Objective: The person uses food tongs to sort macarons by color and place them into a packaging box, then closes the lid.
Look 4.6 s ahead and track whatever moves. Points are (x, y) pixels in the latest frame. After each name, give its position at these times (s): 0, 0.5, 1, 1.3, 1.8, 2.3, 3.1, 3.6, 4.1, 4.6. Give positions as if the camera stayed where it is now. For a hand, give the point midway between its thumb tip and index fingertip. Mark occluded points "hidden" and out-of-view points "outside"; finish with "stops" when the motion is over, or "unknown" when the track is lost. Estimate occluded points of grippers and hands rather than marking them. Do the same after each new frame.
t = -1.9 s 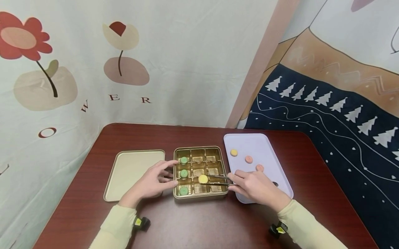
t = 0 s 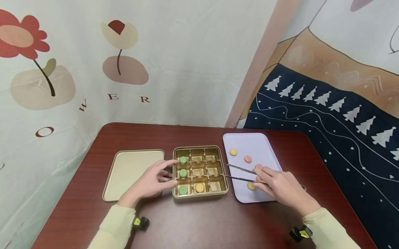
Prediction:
metal food tongs: (251, 176) (257, 169) (256, 162) (255, 160) (253, 158) (251, 159) (252, 156) (251, 150) (237, 157) (222, 168)
yellow macaron: (233, 151) (233, 151) (233, 151) (233, 151) (233, 151) (232, 152) (232, 147) (230, 142) (214, 151) (199, 165)
right hand: (249, 179) (253, 173) (253, 165) (252, 163) (248, 161) (247, 162) (246, 160) (245, 155) (232, 160) (219, 169)

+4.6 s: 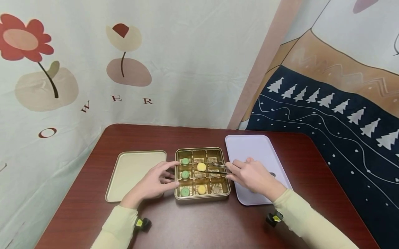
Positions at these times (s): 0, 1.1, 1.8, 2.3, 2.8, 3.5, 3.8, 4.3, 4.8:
metal food tongs: (224, 169) (226, 171) (241, 171) (257, 176) (269, 184) (277, 195) (277, 195) (277, 195) (277, 191)
right hand: (221, 171) (222, 172) (237, 172) (252, 178) (265, 187) (273, 198) (274, 199) (274, 199) (273, 196)

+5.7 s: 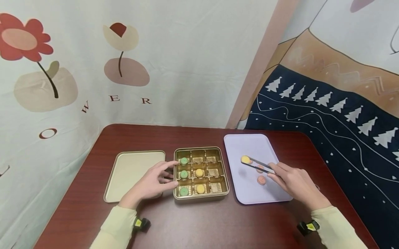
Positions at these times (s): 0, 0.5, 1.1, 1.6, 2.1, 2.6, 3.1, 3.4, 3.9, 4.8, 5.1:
metal food tongs: (268, 170) (242, 160) (221, 155) (221, 155) (228, 156) (244, 158) (260, 163) (268, 167) (278, 171) (280, 177) (280, 177)
yellow macaron: (246, 160) (220, 153) (198, 160) stops
right hand: (263, 173) (237, 163) (218, 157) (218, 157) (224, 158) (240, 160) (256, 166) (265, 171) (274, 175) (277, 180) (277, 181)

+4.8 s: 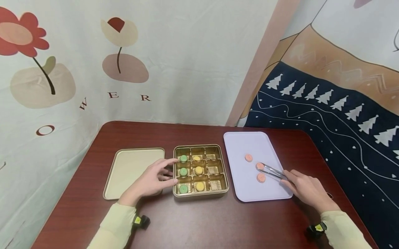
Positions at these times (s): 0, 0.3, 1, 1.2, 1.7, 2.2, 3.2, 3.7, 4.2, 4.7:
metal food tongs: (279, 175) (280, 175) (279, 173) (279, 170) (276, 161) (263, 163) (246, 180) (245, 181) (250, 178) (262, 167)
pink macaron: (260, 166) (260, 166) (259, 164) (258, 159) (255, 151) (240, 154) (214, 183) stops
right hand: (277, 179) (277, 179) (276, 177) (276, 173) (273, 165) (258, 167) (242, 183) (241, 184) (246, 180) (258, 171)

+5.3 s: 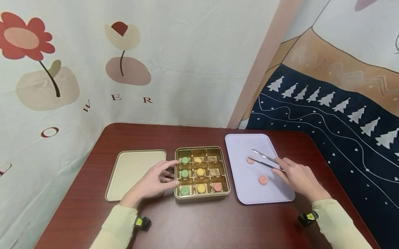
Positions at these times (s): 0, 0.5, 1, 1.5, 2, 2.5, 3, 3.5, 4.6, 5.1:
metal food tongs: (272, 164) (273, 165) (271, 167) (270, 168) (268, 169) (268, 169) (268, 165) (267, 161) (242, 170) (242, 171)
pink macaron: (251, 160) (251, 160) (251, 160) (251, 160) (249, 160) (249, 160) (249, 156) (246, 151) (215, 170) (215, 173)
right hand: (269, 168) (269, 168) (267, 171) (267, 171) (265, 172) (265, 173) (265, 170) (262, 166) (237, 172) (239, 173)

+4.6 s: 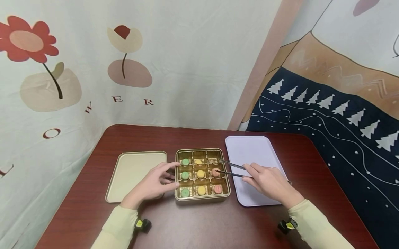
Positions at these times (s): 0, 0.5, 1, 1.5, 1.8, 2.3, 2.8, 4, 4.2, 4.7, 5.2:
metal food tongs: (242, 172) (242, 172) (251, 175) (269, 177) (279, 183) (285, 191) (284, 192) (283, 184) (282, 178) (272, 166) (244, 158)
pink macaron: (263, 182) (263, 182) (263, 182) (263, 182) (263, 182) (263, 182) (263, 181) (261, 173) (261, 167) (250, 155) (223, 152)
right hand: (237, 174) (239, 175) (247, 176) (267, 181) (275, 186) (281, 195) (281, 196) (280, 188) (278, 181) (268, 169) (239, 161)

